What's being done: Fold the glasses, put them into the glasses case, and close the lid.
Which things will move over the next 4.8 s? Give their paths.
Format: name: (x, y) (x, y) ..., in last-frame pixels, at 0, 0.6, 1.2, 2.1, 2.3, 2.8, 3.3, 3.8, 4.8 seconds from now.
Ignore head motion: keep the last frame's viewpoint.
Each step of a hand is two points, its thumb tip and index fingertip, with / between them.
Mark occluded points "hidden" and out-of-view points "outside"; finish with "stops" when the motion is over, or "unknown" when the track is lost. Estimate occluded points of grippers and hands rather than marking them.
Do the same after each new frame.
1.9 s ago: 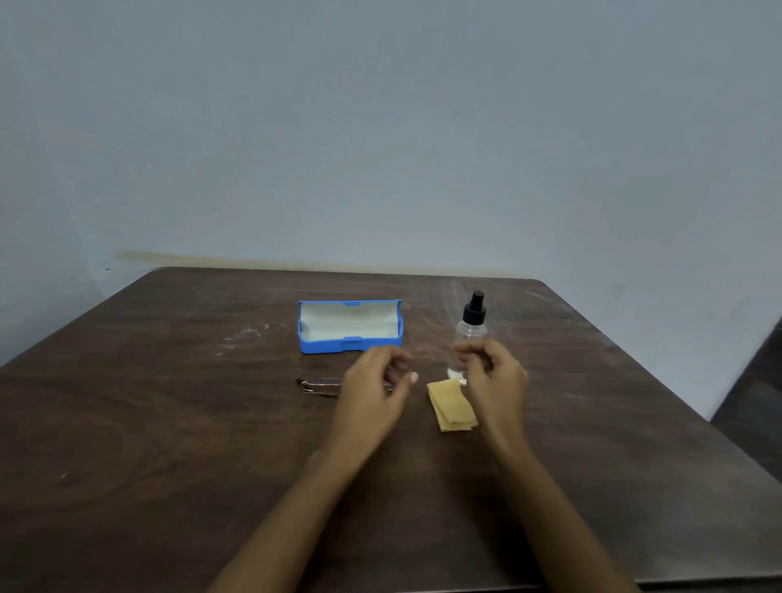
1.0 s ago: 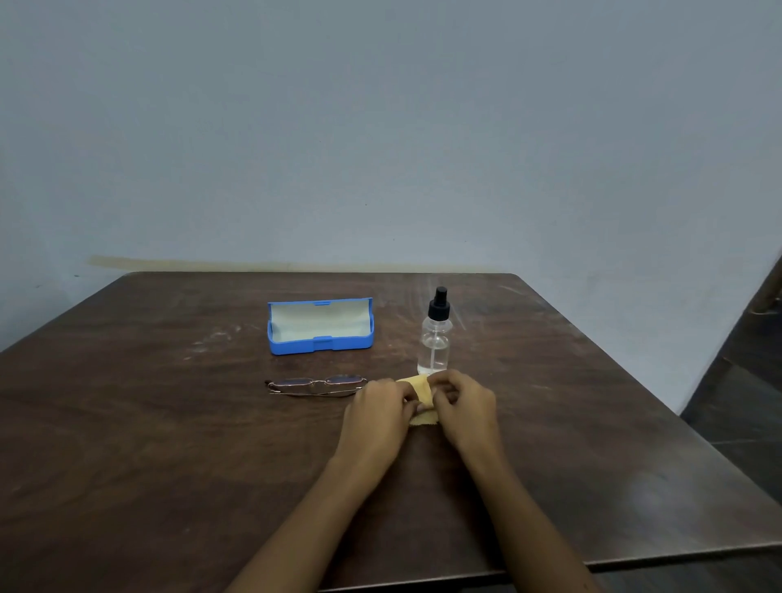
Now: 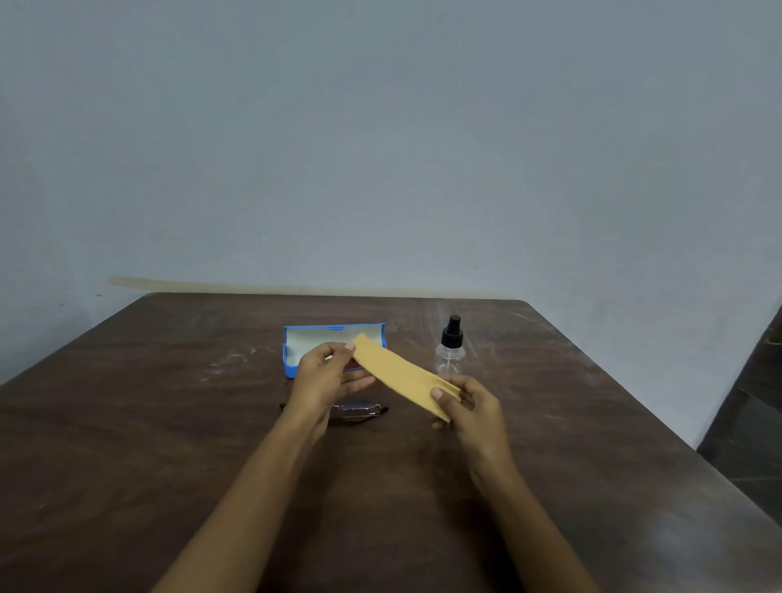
yellow cleaning cloth: (406, 378) (334, 353) (326, 336) (325, 340) (325, 338) (318, 335) (277, 350) stops
left hand: (350, 344)/(359, 352) (286, 344)/(292, 353) (286, 341)/(284, 347) (294, 346)/(290, 349) (292, 348)/(289, 351) (290, 344)/(289, 342) (282, 371)/(273, 372) (283, 391)/(274, 395) (296, 380)/(288, 366)
right hand: (435, 393)/(435, 379) (381, 355)/(387, 342) (379, 337)/(378, 332) (374, 338)/(371, 337) (377, 339)/(371, 338) (374, 334)/(367, 330) (325, 387)/(318, 380) (323, 412)/(316, 399) (306, 370)/(300, 379)

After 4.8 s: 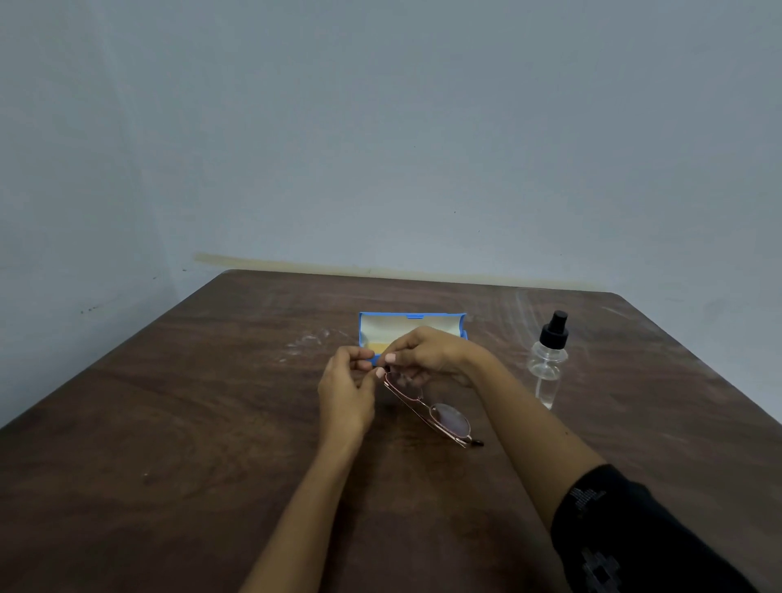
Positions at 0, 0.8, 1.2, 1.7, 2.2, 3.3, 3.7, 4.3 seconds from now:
thin metal-framed glasses: (426, 407) (401, 415) (404, 410) (413, 355) (411, 334) (413, 332) (412, 341) (412, 342)
left hand: (377, 368)/(369, 352) (388, 357)/(380, 366) (397, 359)/(397, 378) (357, 350)/(372, 369) (367, 342)/(362, 328) (369, 324)/(368, 318) (369, 327)/(369, 322) (370, 331)/(367, 326)
right hand: (386, 358)/(378, 367) (406, 370)/(387, 365) (410, 366)/(399, 363) (446, 346)/(445, 335) (459, 334)/(448, 331) (456, 330)/(454, 323) (459, 341)/(451, 336) (453, 339)/(446, 334)

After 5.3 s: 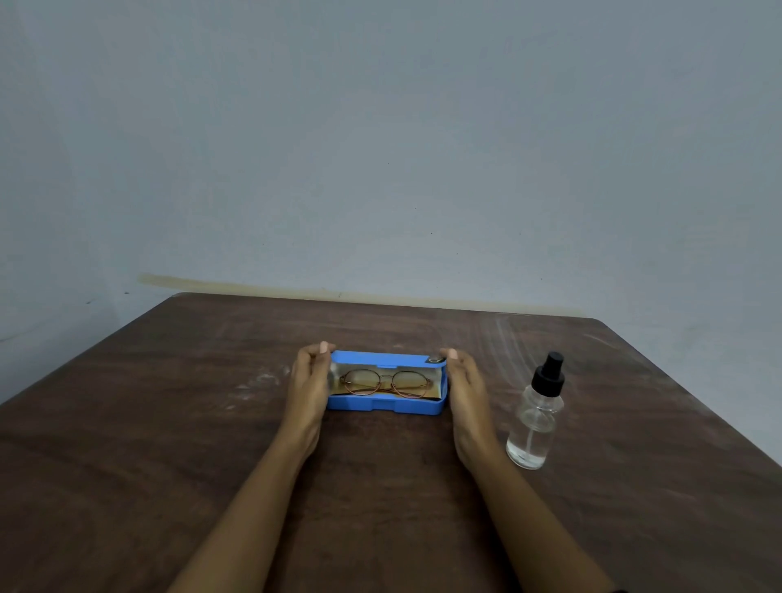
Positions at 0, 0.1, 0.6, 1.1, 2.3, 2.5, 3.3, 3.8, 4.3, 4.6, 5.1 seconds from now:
blue glasses case: (386, 381) (386, 384) (385, 388) (384, 390) (385, 390) (389, 391) (388, 408) (391, 409) (391, 409) (391, 408) (403, 426)
left hand: (325, 344)/(337, 346) (331, 350)/(335, 352) (329, 375)/(339, 350) (331, 379)/(334, 354) (336, 381)/(339, 357) (333, 384)/(334, 356) (338, 401)/(344, 370) (329, 414)/(359, 367) (371, 404)/(364, 382) (372, 404)/(361, 376) (369, 423)/(337, 385)
right hand: (444, 353)/(434, 351) (435, 362)/(434, 359) (432, 386)/(427, 361) (433, 394)/(419, 365) (435, 392)/(422, 360) (436, 396)/(441, 358) (454, 426)/(420, 380) (420, 417)/(414, 382) (413, 425)/(394, 392) (422, 422)/(402, 380) (438, 440)/(470, 382)

